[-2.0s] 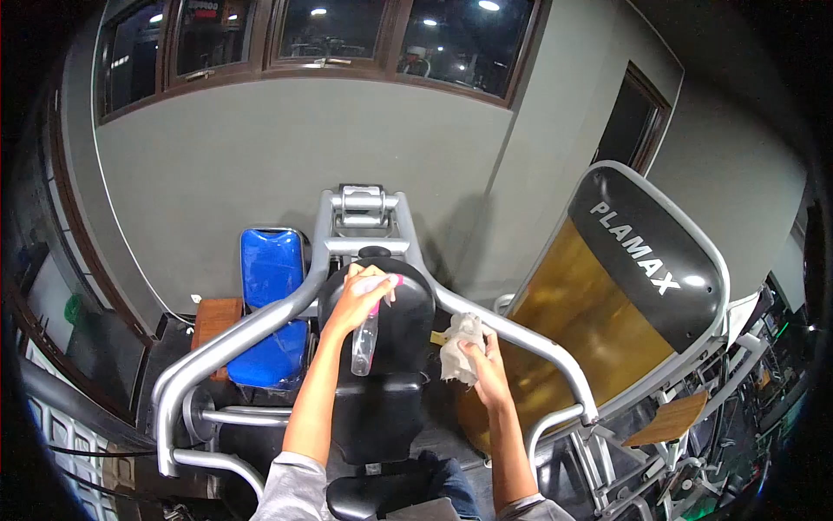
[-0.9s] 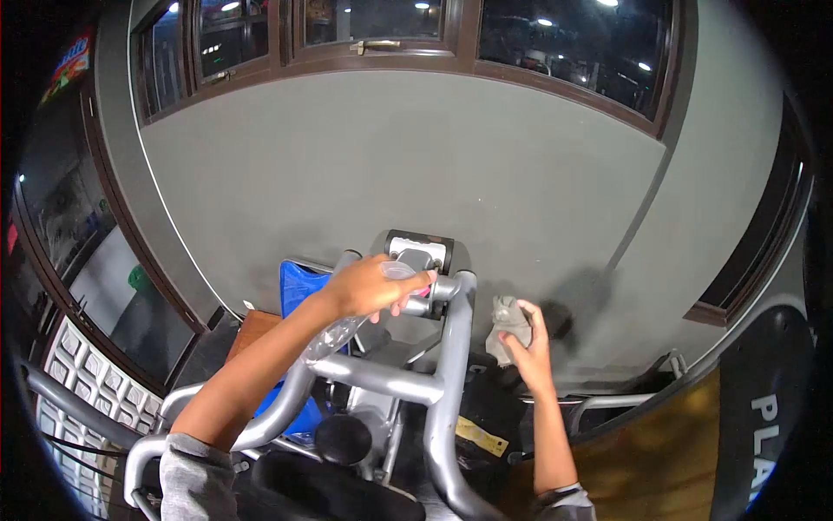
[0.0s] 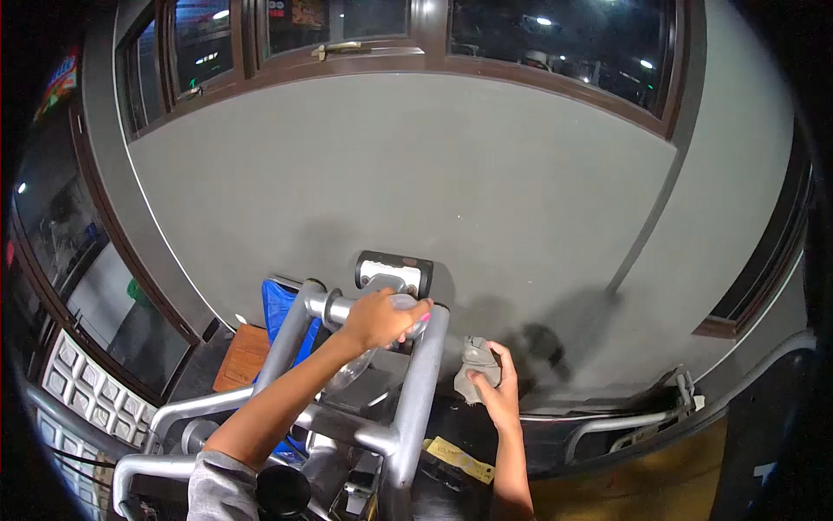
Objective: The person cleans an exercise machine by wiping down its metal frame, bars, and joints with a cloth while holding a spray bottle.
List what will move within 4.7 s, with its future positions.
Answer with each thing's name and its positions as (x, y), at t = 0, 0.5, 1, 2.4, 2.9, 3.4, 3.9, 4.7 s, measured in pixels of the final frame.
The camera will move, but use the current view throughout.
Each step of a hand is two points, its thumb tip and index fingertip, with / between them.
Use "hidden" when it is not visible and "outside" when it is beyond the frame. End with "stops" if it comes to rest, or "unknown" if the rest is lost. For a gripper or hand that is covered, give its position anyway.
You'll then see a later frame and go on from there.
clear spray bottle with pink nozzle: (363, 354) (355, 346) (351, 344) (354, 341) (347, 342) (343, 340) (341, 340) (357, 361)
gray cleaning cloth: (478, 367) (471, 343) (436, 347) (446, 379) (439, 351) (416, 346) (430, 341) (444, 406)
left hand: (431, 299)/(403, 329) (419, 291)/(402, 318) (397, 291)/(395, 309) (389, 291)/(394, 307) (390, 307)/(390, 327) (387, 305)/(391, 326) (389, 307)/(390, 328) (402, 370)/(369, 381)
right hand: (470, 370)/(484, 343) (468, 346)/(476, 317) (435, 359)/(426, 336) (444, 382)/(452, 364) (437, 348)/(437, 327) (421, 345)/(413, 330) (433, 345)/(418, 331) (433, 402)/(446, 390)

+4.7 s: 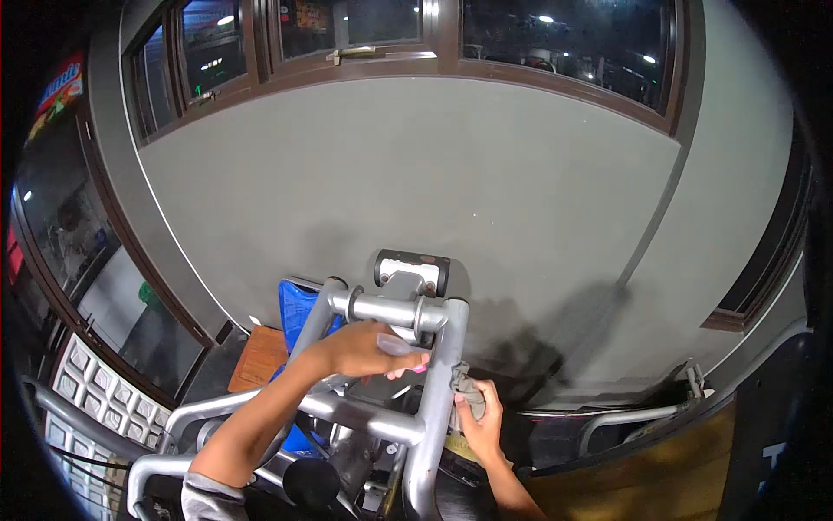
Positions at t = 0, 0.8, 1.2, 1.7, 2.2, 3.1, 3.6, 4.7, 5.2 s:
clear spray bottle with pink nozzle: (385, 352) (356, 388) (350, 383) (338, 387) (335, 387) (348, 395) (344, 401) (349, 415) (333, 403)
gray cleaning cloth: (466, 396) (463, 395) (439, 424) (410, 400) (429, 398) (457, 414) (457, 467) (444, 464) (406, 479)
left hand: (430, 358)/(396, 372) (409, 388)/(377, 402) (396, 398)/(374, 404) (393, 403)/(368, 406) (391, 407)/(359, 408) (403, 415)/(380, 421) (408, 425)/(385, 425) (418, 434)/(393, 430) (402, 425)/(376, 419)
right hand: (456, 392)/(467, 380) (457, 386)/(463, 369) (439, 431)/(425, 416) (415, 405)/(408, 390) (432, 405)/(419, 389) (453, 416)/(443, 397) (449, 458)/(460, 448) (442, 467)/(428, 451) (409, 484)/(399, 473)

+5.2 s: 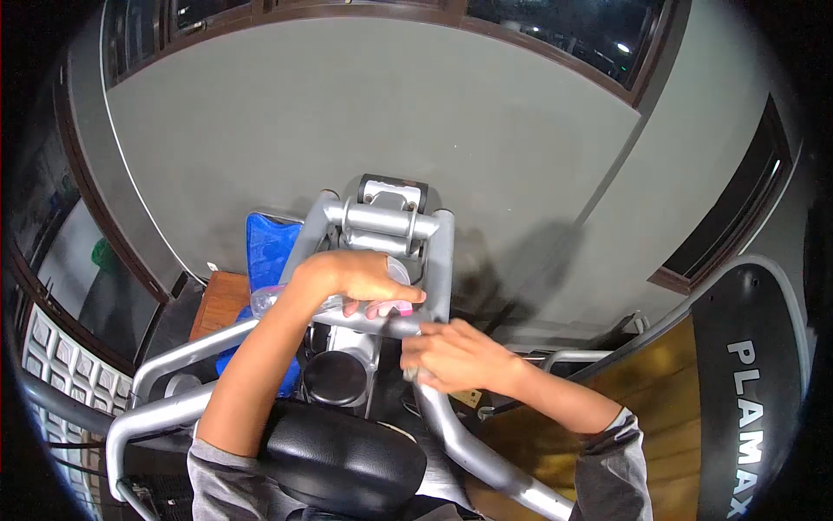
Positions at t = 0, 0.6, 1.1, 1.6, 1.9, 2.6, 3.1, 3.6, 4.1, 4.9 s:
clear spray bottle with pink nozzle: (351, 289) (349, 313) (284, 420) (287, 452) (287, 452) (298, 465) (317, 476) outside outside (442, 514)
gray cleaning cloth: (419, 373) (425, 410) (457, 414) (465, 396) (469, 399) (481, 423) (454, 443) (432, 425) (416, 416) (476, 418)
left hand: (426, 298)/(389, 307) (448, 330)/(388, 340) (436, 388)/(352, 397) (424, 397)/(355, 415) (419, 376)/(366, 400) (389, 400)/(382, 419) (403, 391)/(382, 419) (431, 488)/(402, 460) (451, 513)/(431, 493) (474, 496)/(465, 488)
right hand: (423, 378)/(412, 366) (435, 414)/(415, 404) (457, 426)/(436, 416) (461, 401)/(448, 384) (462, 394)/(455, 378) (477, 430)/(464, 411) (457, 445)/(440, 431) (442, 428)/(424, 414) (423, 428)/(412, 416) (469, 419)/(462, 400)

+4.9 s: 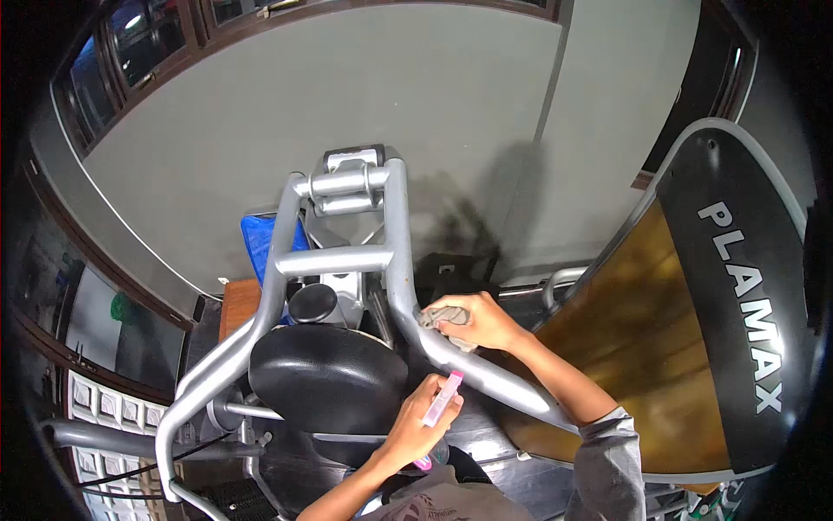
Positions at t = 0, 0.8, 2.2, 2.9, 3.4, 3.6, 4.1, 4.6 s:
clear spray bottle with pink nozzle: (433, 423) (404, 433) (405, 450) (419, 450) (437, 427) stops
gray cleaning cloth: (448, 324) (490, 348) (492, 395) (516, 401) (538, 381) (530, 373) (545, 382) (508, 383)
left hand: (459, 400)/(451, 394) (445, 427)/(447, 420) (431, 430)/(445, 422) (444, 415)/(452, 414) (467, 389)/(472, 390) (466, 385)/(470, 390) (465, 392)/(475, 389) (465, 393)/(470, 400)
right hand: (441, 326)/(431, 310) (478, 357)/(470, 338) (491, 416)/(484, 403) (518, 405)/(511, 391) (526, 375)/(523, 355) (509, 370)/(503, 349) (530, 386)/(526, 367) (507, 387)/(505, 371)

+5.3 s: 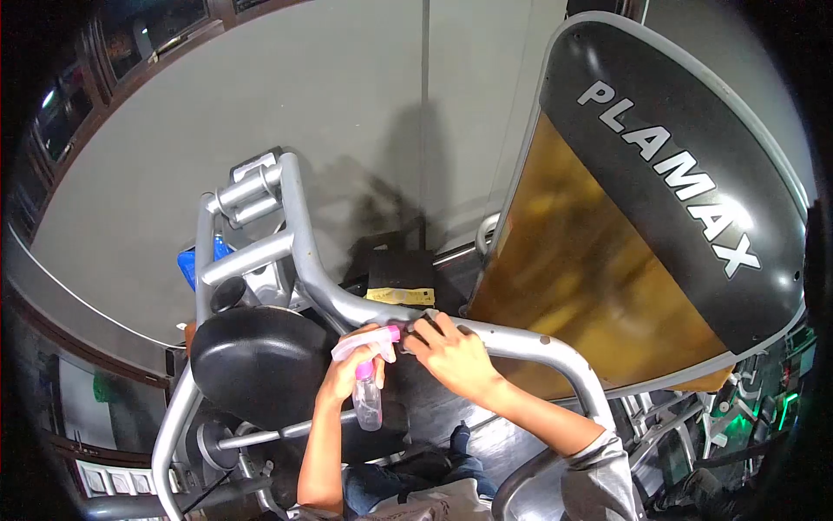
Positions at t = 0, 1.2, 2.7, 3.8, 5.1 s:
clear spray bottle with pink nozzle: (366, 386) (373, 381) (381, 381) (425, 382) (447, 385)
gray cleaning cloth: (419, 331) (483, 337) (476, 343) (539, 356) (542, 346)
left hand: (371, 342)/(387, 346) (386, 355)/(400, 354) (393, 347)/(406, 350) (447, 344)/(458, 330) (472, 343)/(478, 332)
right hand: (421, 350)/(412, 338) (474, 328)/(468, 312) (478, 356)/(469, 338) (532, 360)/(529, 344) (542, 349)/(541, 333)

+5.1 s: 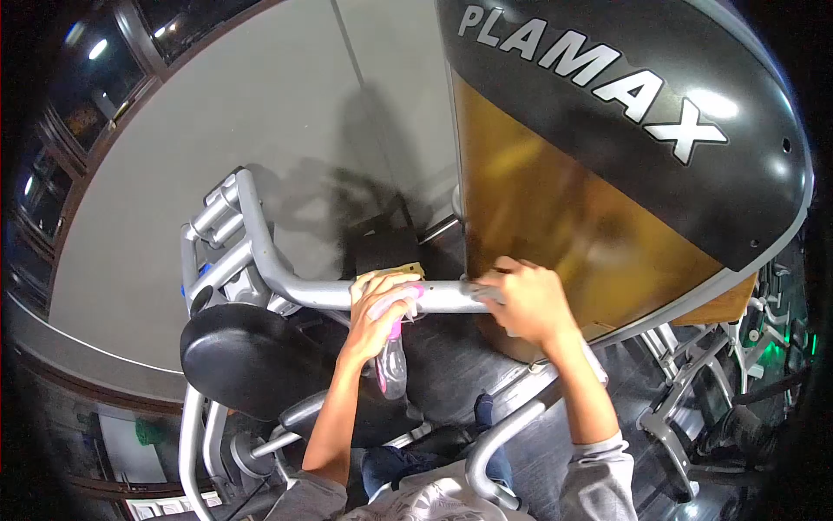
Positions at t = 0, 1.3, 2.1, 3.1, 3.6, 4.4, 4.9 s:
clear spray bottle with pink nozzle: (392, 349) (400, 345) (392, 335) (415, 359) (465, 386) (496, 380) (497, 371)
gray cleaning cloth: (488, 294) (510, 303) (479, 282) (498, 296) (519, 323) (536, 318) (574, 324)
left hand: (408, 303)/(418, 291) (414, 310)/(416, 296) (412, 316)/(413, 300) (430, 331)/(433, 314) (476, 347)/(468, 347) (514, 363)/(504, 362) (513, 360)/(505, 358)
right hand: (487, 298)/(484, 281) (516, 310)/(505, 300) (461, 279)/(470, 267) (493, 291)/(490, 273) (529, 326)/(523, 316) (531, 309)/(525, 290) (571, 313)/(571, 303)

